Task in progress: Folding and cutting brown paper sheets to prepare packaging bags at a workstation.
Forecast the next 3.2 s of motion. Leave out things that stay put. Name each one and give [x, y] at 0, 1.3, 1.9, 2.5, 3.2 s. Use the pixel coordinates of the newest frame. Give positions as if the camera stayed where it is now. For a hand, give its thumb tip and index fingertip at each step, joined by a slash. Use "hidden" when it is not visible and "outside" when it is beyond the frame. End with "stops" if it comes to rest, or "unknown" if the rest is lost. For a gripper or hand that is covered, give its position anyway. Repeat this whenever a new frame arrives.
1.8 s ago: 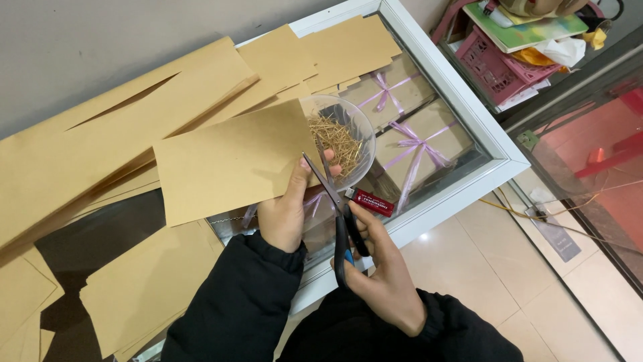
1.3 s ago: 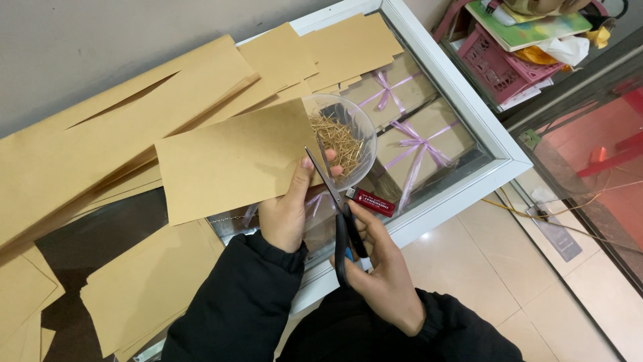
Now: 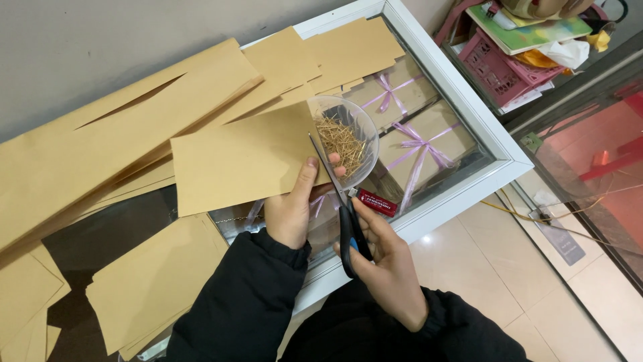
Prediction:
black and blue scissors: [345, 203] [348, 191] [349, 188] [349, 187] [347, 192]
small brown paper rectangle: [249, 161] [257, 165] [261, 165] [263, 164] [258, 167]
left hand: [312, 160]/[329, 154] [320, 162]/[334, 158] [324, 164]/[337, 160] [325, 165]/[330, 159] [318, 163]/[324, 175]
right hand: [337, 248]/[351, 199] [337, 237]/[352, 188] [337, 233]/[354, 184] [344, 228]/[354, 184] [345, 229]/[350, 192]

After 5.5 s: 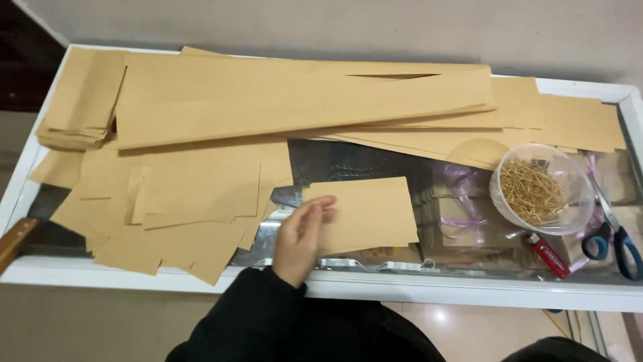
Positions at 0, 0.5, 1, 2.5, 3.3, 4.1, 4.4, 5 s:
long brown paper strip: [306, 114] [306, 114] [298, 116] [552, 348] [534, 344] outside outside outside
left hand: [320, 208]/[334, 200] [268, 165]/[257, 148] [263, 149]/[261, 127] [502, 301]/[508, 292] [467, 243]/[452, 216] [479, 287]/[480, 330] [561, 328]/outside outside

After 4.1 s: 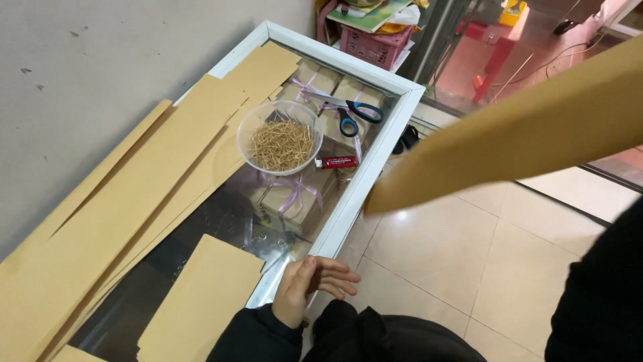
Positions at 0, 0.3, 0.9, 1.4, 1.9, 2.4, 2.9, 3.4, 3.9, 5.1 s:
long brown paper strip: [478, 226] [527, 217] [445, 215] [470, 213] [434, 226] [433, 232] [426, 228] [427, 234] [425, 228] [424, 230]
left hand: [311, 254]/[349, 269] [356, 224]/[403, 224] [434, 224]/[440, 212] [445, 255]/[451, 237] [385, 191]/[402, 194] [424, 202]/[418, 203] [422, 194]/[422, 196] [423, 195]/[423, 199] [412, 193]/[416, 196] [411, 192]/[416, 198]

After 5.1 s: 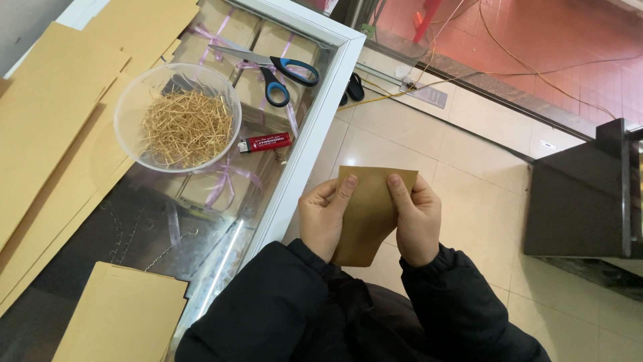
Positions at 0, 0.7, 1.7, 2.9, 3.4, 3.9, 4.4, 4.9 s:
long brown paper strip: [370, 214] [373, 218] [521, 216] [393, 246] [398, 227] [392, 232] [414, 260] [524, 172]
left hand: [353, 177]/[359, 181] [382, 194]/[382, 193] [368, 206]/[370, 205] [385, 215]/[385, 210] [388, 223]/[390, 225] [387, 227]/[390, 227] [378, 222]/[385, 223] [404, 246]/[408, 244]
right hand: [394, 174]/[389, 181] [386, 188]/[384, 186] outside [401, 216]/[399, 215] [412, 222]/[407, 223] [400, 227]/[398, 228] [441, 229]/[442, 230] outside/[632, 231]

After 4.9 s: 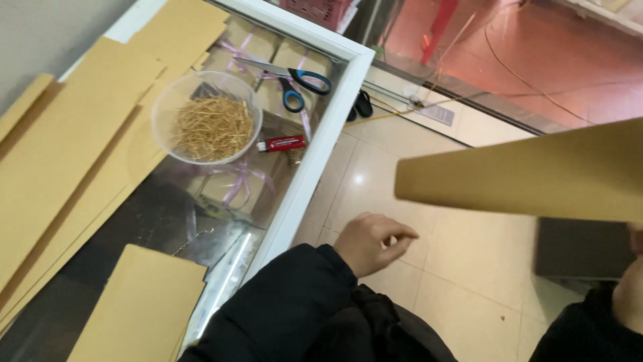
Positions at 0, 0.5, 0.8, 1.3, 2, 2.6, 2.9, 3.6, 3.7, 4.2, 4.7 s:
black and blue scissors: [285, 72] [285, 72] [285, 72] [285, 72] [300, 79] [252, 195] stops
long brown paper strip: [527, 176] [348, 91] [197, 205] [16, 259] [29, 270] [38, 275] [30, 269] [38, 256] [38, 256] [45, 250] [47, 256]
left hand: [412, 240]/[417, 239] [402, 233]/[407, 196] [312, 155]/[303, 142] [186, 174]/[149, 170] [179, 173]/[151, 169] [177, 176]/[143, 179] [176, 176]/[150, 175] [174, 179]/[159, 175] [177, 179]/[160, 175] [175, 172]/[190, 165] [174, 176]/[174, 169]
right hand: outside/[633, 231] [533, 118]/[549, 61] [348, 144]/[340, 147] [253, 170]/[249, 156] [303, 102]/[309, 100] [269, 242]/[253, 183] [268, 240]/[251, 187] [273, 238]/[248, 191] [271, 239]/[248, 191] [271, 238]/[250, 190] [270, 241]/[253, 188]

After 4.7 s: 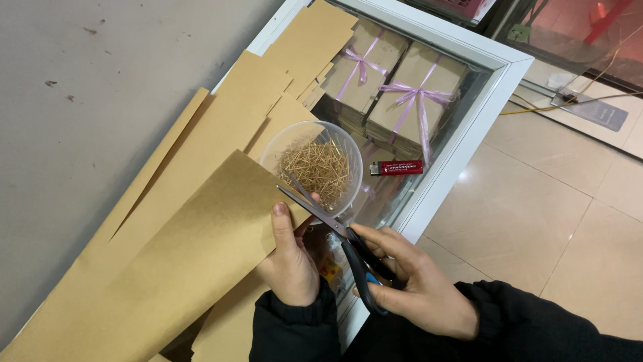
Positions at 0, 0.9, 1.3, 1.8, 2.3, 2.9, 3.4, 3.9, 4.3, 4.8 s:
black and blue scissors: [345, 233] [347, 235] [339, 228] [337, 230] [338, 233] [335, 228] [335, 224] [336, 225] [338, 223] [336, 218]
long brown paper strip: [183, 266] [185, 266] [183, 264] [180, 266] [180, 266] [179, 268] [186, 267] [187, 265] [192, 263] [197, 258]
left hand: [279, 206]/[280, 195] [282, 203]/[291, 200] [278, 201]/[273, 196] [274, 203]/[279, 197] [276, 202]/[282, 197] [273, 202]/[270, 196] [279, 204]/[272, 194] [280, 206]/[276, 206] [283, 207]/[256, 196] [287, 206]/[279, 209]
right hand: [359, 286]/[349, 225] [357, 286]/[347, 228] [348, 280]/[341, 225] [355, 279]/[340, 224] [359, 281]/[341, 228] [354, 279]/[340, 225] [348, 275]/[339, 220] [348, 277]/[341, 221] [350, 273]/[343, 218] [348, 269]/[340, 215]

